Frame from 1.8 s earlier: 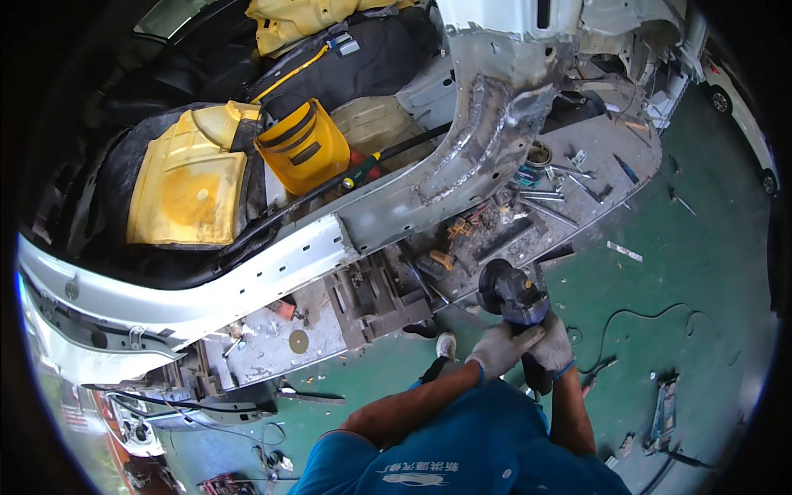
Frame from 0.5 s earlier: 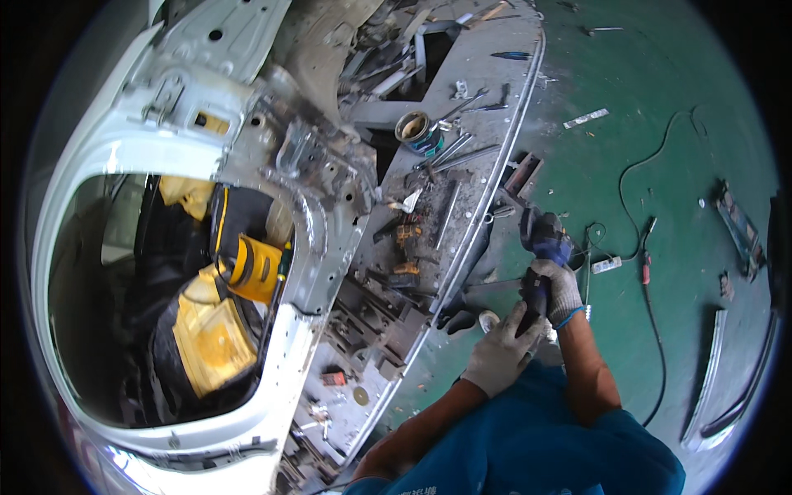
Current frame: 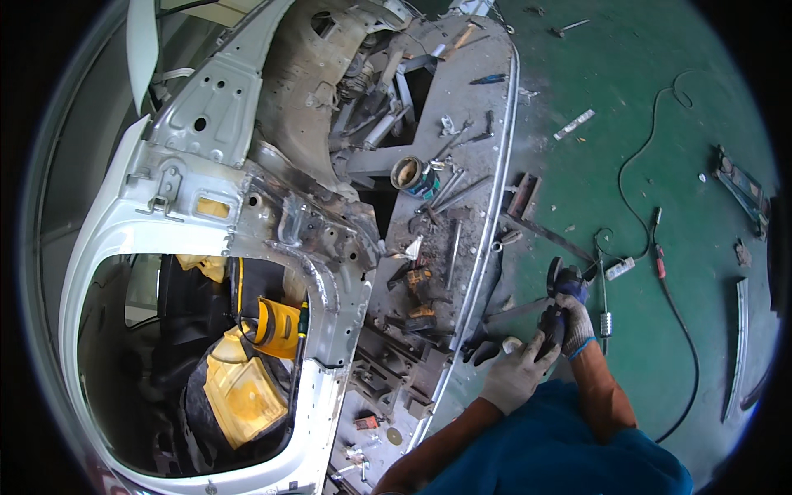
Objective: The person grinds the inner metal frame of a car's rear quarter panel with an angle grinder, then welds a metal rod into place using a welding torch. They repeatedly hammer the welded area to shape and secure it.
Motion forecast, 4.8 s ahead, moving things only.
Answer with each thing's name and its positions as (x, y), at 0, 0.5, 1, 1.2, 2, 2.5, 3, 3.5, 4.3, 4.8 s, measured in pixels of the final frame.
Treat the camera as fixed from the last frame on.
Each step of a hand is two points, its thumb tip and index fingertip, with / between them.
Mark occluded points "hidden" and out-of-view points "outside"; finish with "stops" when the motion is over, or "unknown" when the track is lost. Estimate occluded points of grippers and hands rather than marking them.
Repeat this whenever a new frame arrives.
blue angle grinder: (566, 298) (562, 289) (587, 276) (581, 261) (488, 220) (474, 82) (476, 107) (472, 100) stops
left hand: (539, 368)/(556, 344) (537, 361)/(543, 330) (516, 362)/(502, 338) (512, 359)/(501, 337) (352, 350)/(339, 345) (348, 342)/(326, 344) (345, 378)/(313, 388) (352, 376)/(326, 376) (479, 358)/(470, 352) (494, 456)/(492, 453)
right hand: (560, 299)/(555, 303) (559, 288)/(549, 296) (587, 263)/(581, 271) (579, 254)/(576, 257) (479, 232)/(486, 224) (486, 95)/(484, 83) (486, 113)/(483, 106) (518, 154)/(519, 148) (652, 302)/(659, 301) (671, 282)/(678, 269)

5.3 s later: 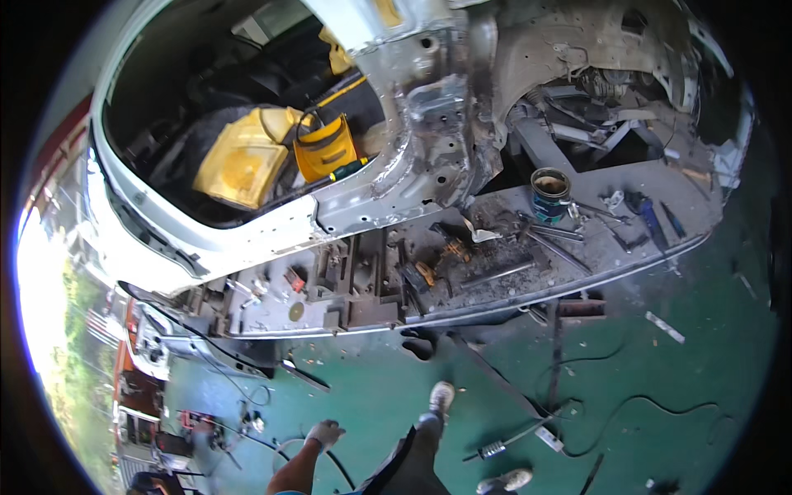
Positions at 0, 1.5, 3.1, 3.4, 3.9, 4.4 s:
red-handled welding torch: (592, 478) outside (547, 445) (554, 443) (575, 435) (581, 419)
long gray metal rod: (559, 250) (560, 260) (401, 281) (388, 114) outside outside
left hand: (342, 429)/(338, 430) (535, 241)/(528, 231) (397, 324)/(400, 319) (392, 257)/(395, 218) (419, 156)/(436, 77) (424, 146)/(438, 84)
right hand: outside outside (521, 464)/(533, 467) (533, 457)/(543, 460) (550, 444)/(558, 446) (560, 433)/(567, 434)

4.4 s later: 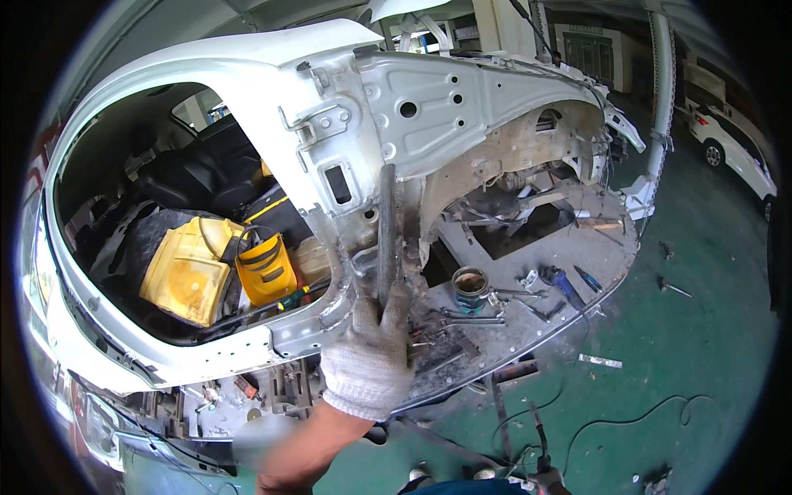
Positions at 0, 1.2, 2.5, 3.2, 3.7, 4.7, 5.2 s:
red-handled welding torch: (543, 460) (569, 464) (598, 357) (544, 229) (539, 224) (533, 208) (529, 200)
long gray metal rod: (387, 240) (378, 240) hidden (403, 222) (402, 221) (415, 217) (404, 218)
left hand: (388, 337)/(395, 288) (392, 324)/(388, 272) (350, 306)/(378, 257) (424, 323)/(400, 262) (422, 311)/(402, 264) (436, 307)/(414, 264) (459, 283)/(444, 264)
right hand: (528, 476)/(535, 475) (553, 482)/(562, 479) (581, 369)/(592, 355) (538, 263)/(536, 241) (532, 250)/(526, 227) (527, 231)/(523, 218) (523, 227)/(520, 213)

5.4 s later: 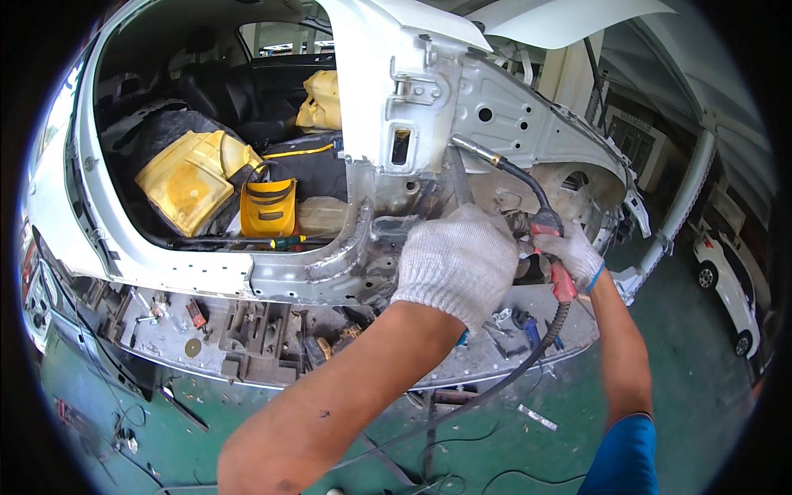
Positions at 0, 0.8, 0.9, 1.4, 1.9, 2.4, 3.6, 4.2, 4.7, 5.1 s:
long gray metal rod: (460, 182) (448, 188) stops
left hand: (485, 251)/(478, 234) (466, 272)/(464, 259) (465, 272)/(463, 259) (461, 271)/(459, 254) (460, 271)/(460, 252) (459, 275)/(457, 259) (443, 260)/(447, 226) stops
right hand: (537, 243)/(537, 232) (540, 244)/(542, 234) (540, 244)/(542, 233) (539, 245)/(540, 237) (537, 246)/(540, 237) (534, 247)/(538, 237) (526, 249)/(533, 240) (529, 251)/(534, 244) (524, 252)/(531, 247) (521, 253)/(527, 251)

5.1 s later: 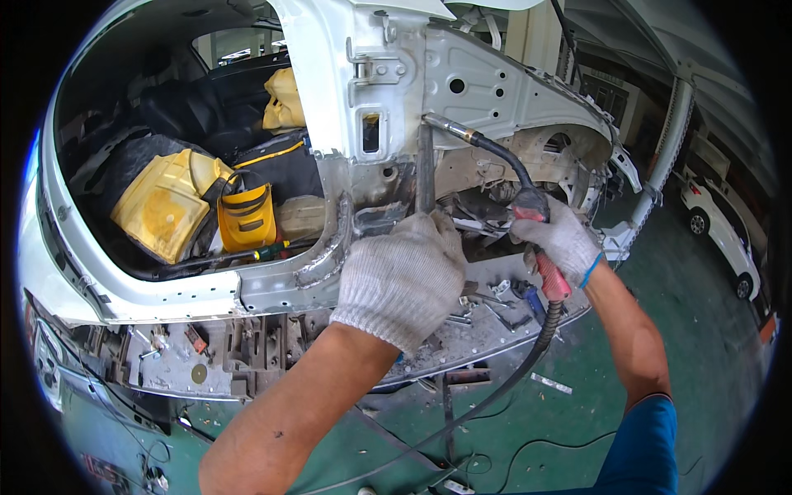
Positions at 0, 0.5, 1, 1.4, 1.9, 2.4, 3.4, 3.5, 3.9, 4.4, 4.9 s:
red-handled welding torch: (531, 204) (531, 203) (542, 217) (528, 207) (523, 208) (522, 205) (523, 210) (522, 209) (525, 204) (525, 201) (537, 204)
left hand: (430, 256)/(429, 216) (429, 255)/(425, 220) (427, 252)/(423, 211) (420, 258)/(420, 214) (420, 252)/(416, 218) (423, 249)/(418, 215) (418, 251)/(417, 211) stops
right hand: (515, 229)/(522, 225) (518, 229)/(524, 223) (526, 242)/(530, 232) (515, 233)/(517, 221) (507, 232)/(514, 226) (505, 231)/(512, 224) (505, 233)/(511, 227) (505, 234)/(510, 227) (507, 230)/(516, 225) (508, 229)/(521, 225) (521, 230)/(528, 225)

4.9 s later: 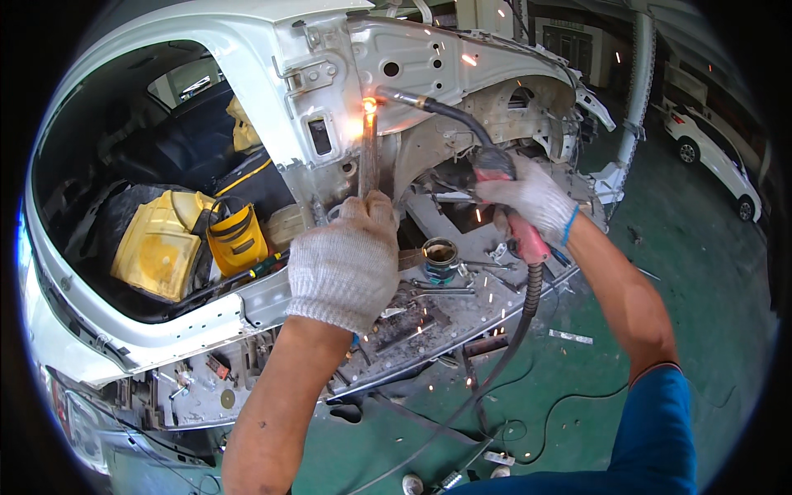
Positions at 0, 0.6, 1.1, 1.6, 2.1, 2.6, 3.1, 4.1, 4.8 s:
red-handled welding torch: (493, 163) (492, 185) (477, 175) (473, 172) (487, 181) (479, 181) (477, 179) (474, 173) (511, 217)
left hand: (375, 239)/(365, 200) (377, 240)/(369, 199) (376, 240)/(368, 200) (376, 235)/(368, 200) (376, 233)/(368, 198) (378, 236)/(368, 197) (377, 236)/(367, 199) (381, 234)/(371, 202) (377, 264)/(366, 202)
right hand: (480, 193)/(488, 186) (479, 215)/(486, 204) (464, 204)/(471, 194) (458, 201)/(470, 195) (468, 209)/(478, 201) (464, 211)/(469, 198) (462, 209)/(468, 196) (459, 202)/(471, 195) (497, 243)/(501, 232)

